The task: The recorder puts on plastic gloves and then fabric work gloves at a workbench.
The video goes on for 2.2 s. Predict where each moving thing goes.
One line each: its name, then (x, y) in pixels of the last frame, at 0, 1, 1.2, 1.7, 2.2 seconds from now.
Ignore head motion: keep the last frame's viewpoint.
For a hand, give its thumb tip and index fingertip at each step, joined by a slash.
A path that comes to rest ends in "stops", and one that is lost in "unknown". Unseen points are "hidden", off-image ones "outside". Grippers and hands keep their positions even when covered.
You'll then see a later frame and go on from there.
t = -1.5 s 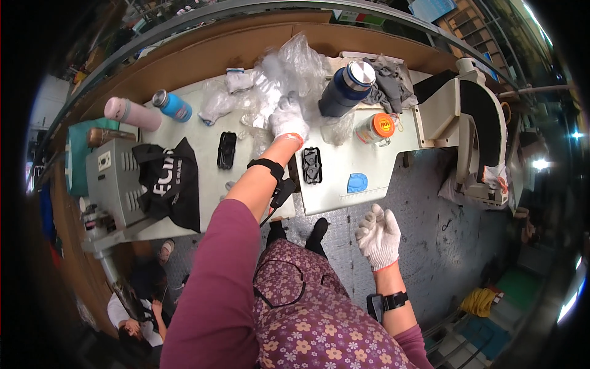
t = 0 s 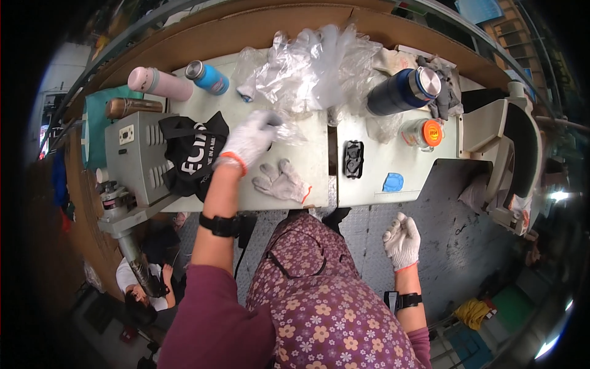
crumpled clear plastic glove: (288, 131) (242, 109) (246, 76) (246, 85) (249, 74)
left hand: (270, 130)/(272, 125) (248, 116)/(245, 115) (251, 85)/(246, 82) (242, 104)/(238, 98) (295, 155)/(285, 148)
right hand: (411, 219)/(402, 216) (407, 229)/(399, 228) (406, 230)/(398, 230) stops

